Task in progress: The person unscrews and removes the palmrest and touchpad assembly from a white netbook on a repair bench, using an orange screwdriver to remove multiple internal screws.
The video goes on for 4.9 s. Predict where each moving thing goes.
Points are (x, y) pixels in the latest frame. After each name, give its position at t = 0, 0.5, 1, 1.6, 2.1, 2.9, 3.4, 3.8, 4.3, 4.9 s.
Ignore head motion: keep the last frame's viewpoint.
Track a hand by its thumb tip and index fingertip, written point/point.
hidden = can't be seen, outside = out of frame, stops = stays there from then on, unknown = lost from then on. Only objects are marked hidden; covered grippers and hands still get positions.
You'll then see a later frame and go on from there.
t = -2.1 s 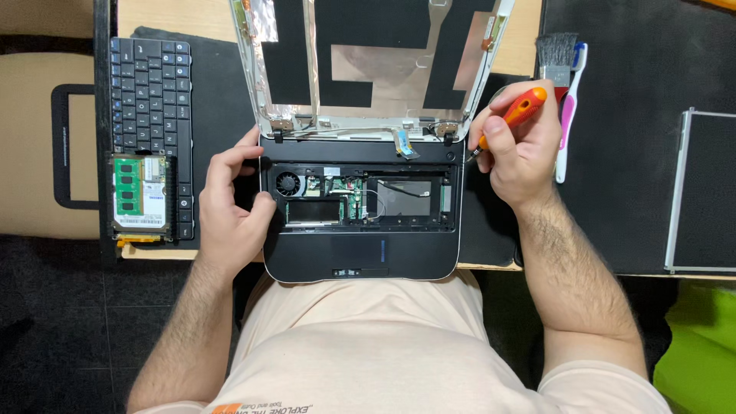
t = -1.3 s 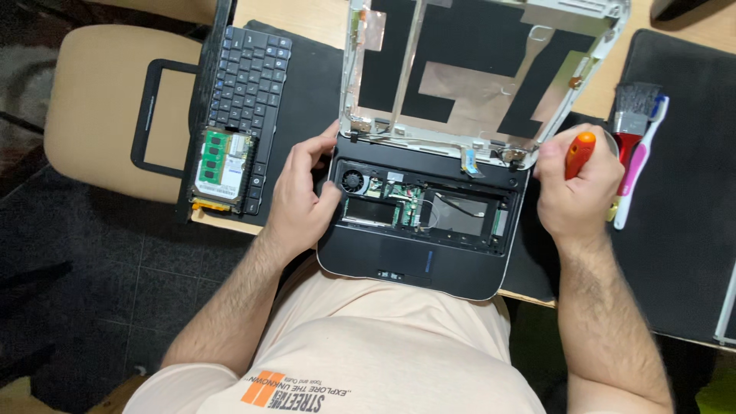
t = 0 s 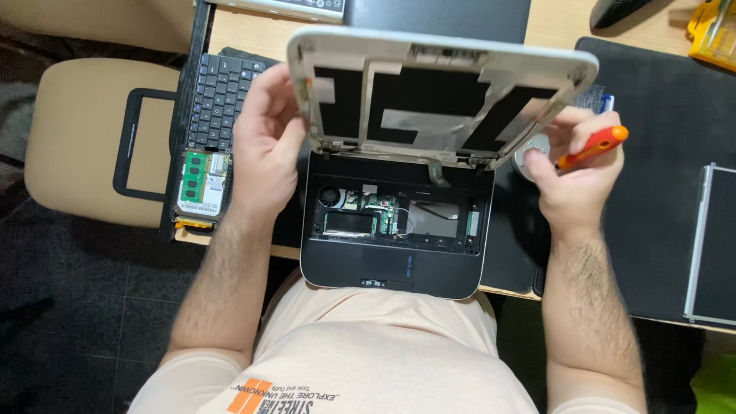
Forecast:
white netbook: (405, 173) (401, 215) (393, 222) (493, 263) (359, 178) (372, 205) (351, 188) (457, 207) (454, 217) (392, 213)
orange screwdriver: (590, 148) (568, 229) (514, 247) (634, 249) (472, 244) (502, 224) (480, 216) (531, 213) (585, 237) (529, 242)
left hand: (306, 113)/(306, 68) (246, 220)/(301, 215) (310, 258)/(325, 211) (384, 263)/(409, 199) (248, 186)/(340, 167) (283, 220)/(300, 185) (240, 237)/(282, 172) (402, 329)/(417, 218) (375, 285)/(374, 220) (311, 276)/(308, 223)
right hand: (530, 148)/(575, 146) (566, 240)/(552, 236) (466, 256)/(494, 237) (602, 270)/(580, 225) (417, 249)/(456, 244) (453, 218)/(489, 221) (426, 221)/(468, 213) (493, 225)/(475, 180) (549, 258)/(554, 241) (484, 247)/(517, 245)

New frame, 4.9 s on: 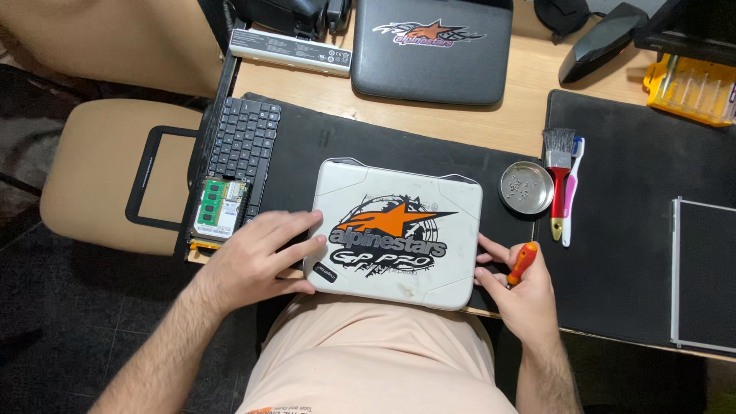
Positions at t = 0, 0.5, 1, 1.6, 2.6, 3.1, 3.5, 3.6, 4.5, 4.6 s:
white netbook: (394, 236) (400, 230) (401, 226) (402, 223) (397, 244) (396, 251) (399, 248) (396, 251) (408, 236) (405, 233)
orange screwdriver: (521, 265) (515, 270) (463, 254) (500, 249) (518, 214) (520, 226) (526, 222) stops
left hand: (320, 293)/(319, 242) (299, 219)/(322, 186) (343, 227)/(326, 198) (322, 195)/(310, 164) (299, 194)/(327, 183) (301, 202)/(324, 192) (306, 195)/(327, 184) (309, 195)/(328, 179) (307, 180)/(323, 189) (309, 176)/(322, 187)
right hand: (480, 269)/(510, 267) (481, 269)/(502, 240) (459, 253)/(464, 242) (478, 234)/(491, 231) (485, 214)/(497, 224) (491, 222)/(502, 227) (499, 218)/(505, 223) (497, 223)/(499, 215) (512, 205)/(512, 187) (511, 208)/(510, 203)

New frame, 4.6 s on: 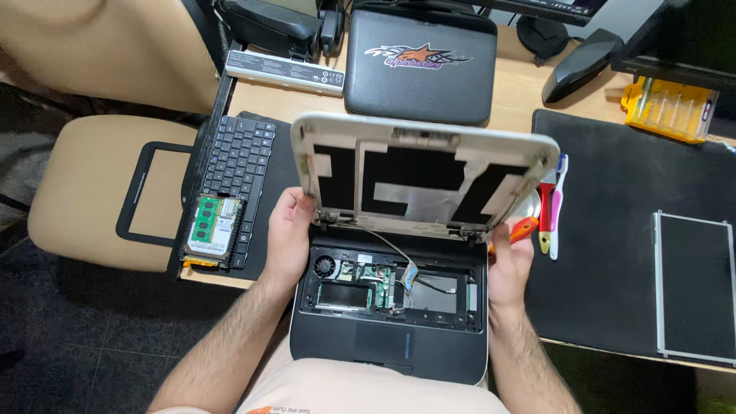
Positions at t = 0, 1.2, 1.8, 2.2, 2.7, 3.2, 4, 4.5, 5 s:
white netbook: (398, 247) (394, 243) (390, 228) (395, 209) (395, 204) (391, 197) stops
orange screwdriver: (516, 232) (507, 260) (506, 256) (508, 246) (519, 254) (511, 235) (525, 205) (511, 210) (510, 211)
left hand: (303, 193)/(316, 203) (326, 246)/(315, 204) (316, 232)/(306, 190) (326, 212)/(315, 170) (341, 242)/(318, 189) (321, 231)/(315, 182) (309, 225)/(328, 195) (300, 222)/(324, 198) (304, 225)/(323, 204)
right hand: (500, 222)/(499, 217) (475, 252)/(492, 262) (475, 247)/(496, 253) (478, 237)/(496, 244) (505, 245)/(508, 248) (485, 234)/(502, 237) (506, 198)/(509, 200) (489, 205)/(524, 193) (482, 207)/(521, 196)

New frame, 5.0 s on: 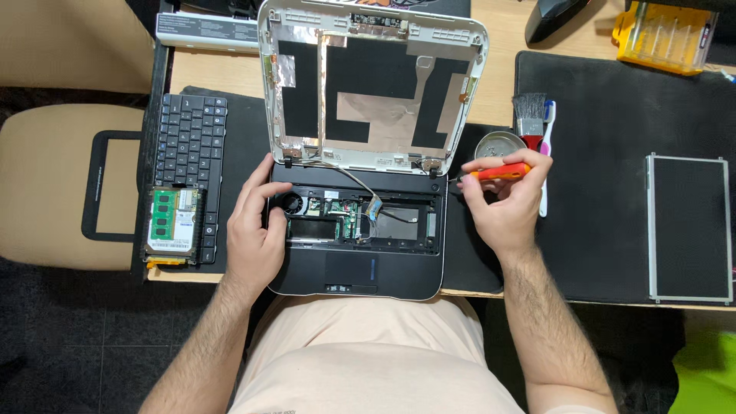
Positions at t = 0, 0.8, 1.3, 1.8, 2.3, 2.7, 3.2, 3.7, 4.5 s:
orange screwdriver: (495, 174) (480, 171) (488, 167) (493, 186) (487, 199) (469, 199) (460, 194) (456, 218) (489, 230)
right hand: (464, 172)/(506, 156) (461, 172)/(487, 160) (462, 171)/(485, 159) (476, 180)/(481, 179) (473, 196)/(478, 195) (468, 199)/(465, 191) (464, 199)/(456, 185) (469, 218)/(457, 210) (470, 229)/(466, 220)

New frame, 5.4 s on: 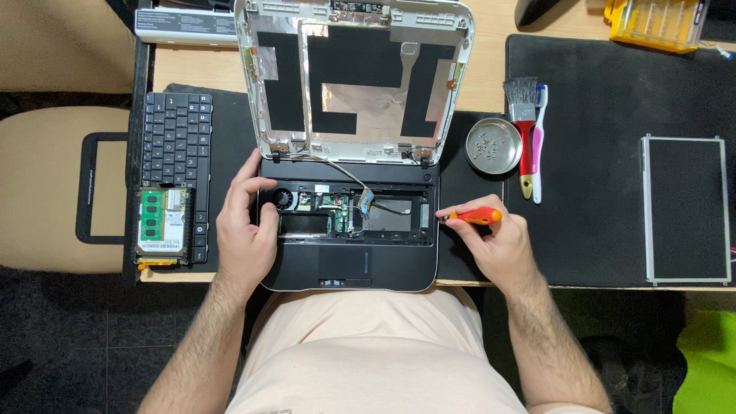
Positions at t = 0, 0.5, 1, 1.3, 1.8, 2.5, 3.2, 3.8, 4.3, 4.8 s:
white netbook: (350, 162) (351, 163) (351, 162) (351, 162) (352, 162) (351, 162) (349, 156) (352, 145) stops
orange screwdriver: (474, 216) (481, 219) (474, 218) (476, 218) (477, 218) (465, 228) (492, 232) (484, 213) (495, 216) (484, 222)
left hand: (266, 208)/(274, 187) (260, 206)/(275, 186) (260, 206)/(275, 186) (261, 206)/(275, 186) (265, 204)/(275, 186) (274, 210)/(276, 193) (345, 276)/(319, 227) (340, 260)/(318, 219) stops
right hand: (446, 216)/(457, 212) (462, 219)/(476, 218) (460, 218)/(444, 211) (462, 219)/(446, 214) (447, 215)/(444, 215) (470, 219)/(463, 219) (473, 222)/(477, 218) (468, 215)/(482, 197) (466, 218)/(493, 202) (452, 224)/(483, 213)

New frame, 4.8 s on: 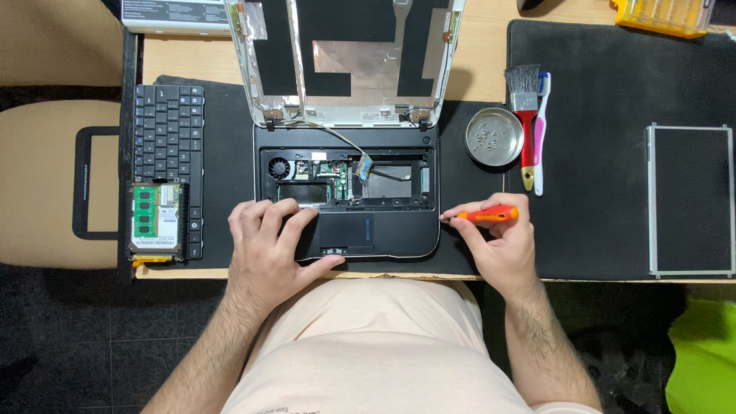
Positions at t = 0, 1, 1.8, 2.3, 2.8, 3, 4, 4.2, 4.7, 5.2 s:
orange screwdriver: (484, 215) (470, 222) (469, 222) (488, 212) (496, 212) (495, 218) (494, 219) (495, 218) (489, 222) (480, 219)
right hand: (452, 218)/(483, 206) (460, 220)/(458, 217) (468, 222)/(457, 210) (455, 215)/(494, 198) (457, 211)/(502, 198) (454, 218)/(501, 206) (450, 214)/(498, 206) (450, 214)/(499, 206) (448, 216)/(494, 209) (457, 218)/(482, 212)

